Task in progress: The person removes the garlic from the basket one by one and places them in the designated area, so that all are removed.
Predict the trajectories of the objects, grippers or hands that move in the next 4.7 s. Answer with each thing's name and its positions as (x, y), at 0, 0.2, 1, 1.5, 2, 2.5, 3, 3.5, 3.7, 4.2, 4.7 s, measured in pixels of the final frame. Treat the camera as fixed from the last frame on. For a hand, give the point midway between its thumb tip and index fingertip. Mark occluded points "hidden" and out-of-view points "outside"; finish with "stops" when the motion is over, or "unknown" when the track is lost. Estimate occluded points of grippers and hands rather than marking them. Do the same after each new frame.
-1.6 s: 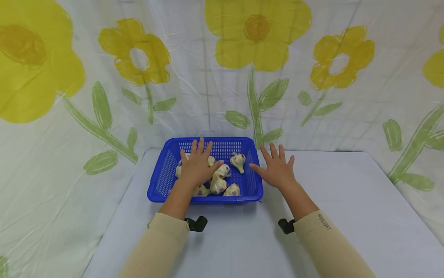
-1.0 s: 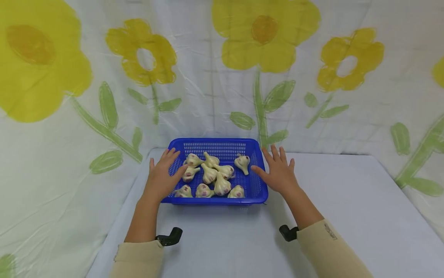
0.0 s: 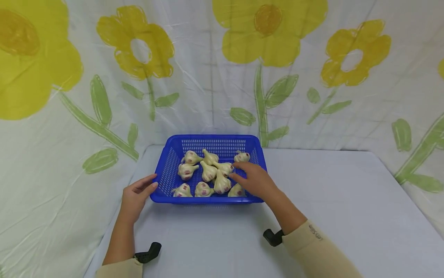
white garlic bulb: (222, 184) (222, 184) (220, 183) (219, 186) (216, 181) (217, 179) (216, 178) (222, 170) (226, 167) (232, 163) (273, 147)
right hand: (227, 171) (218, 176) (212, 184) (213, 186) (211, 180) (211, 179) (211, 178) (218, 169) (221, 166) (229, 161) (270, 145)

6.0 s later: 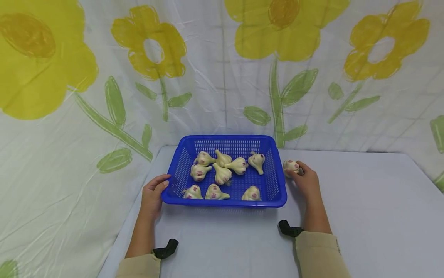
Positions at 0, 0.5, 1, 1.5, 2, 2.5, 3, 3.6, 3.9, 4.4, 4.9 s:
white garlic bulb: (252, 195) (252, 195) (252, 195) (252, 195) (252, 195) (252, 195) (252, 195) (247, 195) (246, 193) (244, 191) (240, 184)
right hand: (289, 166) (289, 165) (290, 166) (291, 165) (294, 161) (270, 153) (237, 177) (238, 192) (238, 193) (237, 191) (234, 184)

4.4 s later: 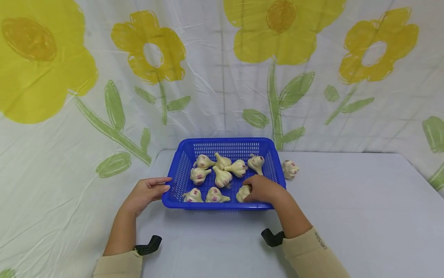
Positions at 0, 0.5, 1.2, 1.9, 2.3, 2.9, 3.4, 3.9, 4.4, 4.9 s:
white garlic bulb: (244, 193) (241, 185) (244, 173) (296, 149) (310, 158) (309, 164) (308, 168) (307, 172) stops
right hand: (238, 193) (234, 186) (238, 172) (290, 148) (305, 156) (305, 164) (306, 168) (304, 172) stops

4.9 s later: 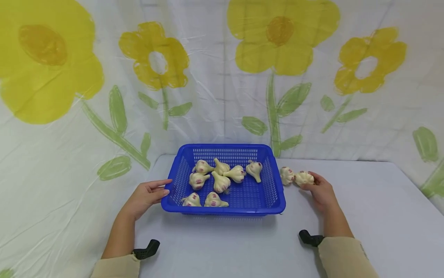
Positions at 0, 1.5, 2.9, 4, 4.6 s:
white garlic bulb: (254, 169) (254, 169) (252, 170) (250, 177) (250, 180)
right hand: (301, 179) (287, 154) (248, 174) (247, 176) (246, 182)

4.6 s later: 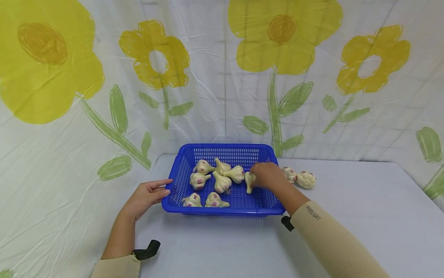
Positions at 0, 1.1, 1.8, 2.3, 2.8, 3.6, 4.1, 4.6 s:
white garlic bulb: (250, 180) (249, 182) (244, 174) (244, 169) (252, 160) (313, 159) (331, 171) (327, 179)
right hand: (247, 182) (249, 188) (241, 179) (239, 174) (249, 161) (307, 160) (325, 173) (321, 181)

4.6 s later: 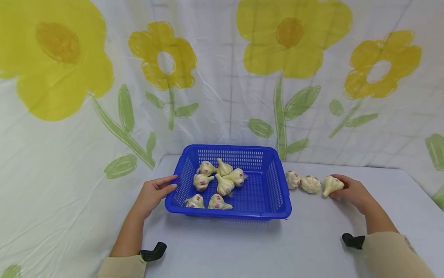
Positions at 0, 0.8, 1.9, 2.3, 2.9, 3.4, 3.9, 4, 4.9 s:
right hand: (326, 186) (323, 184) (326, 173) (301, 162) (248, 172) (213, 179) (205, 195) (205, 197) (208, 202)

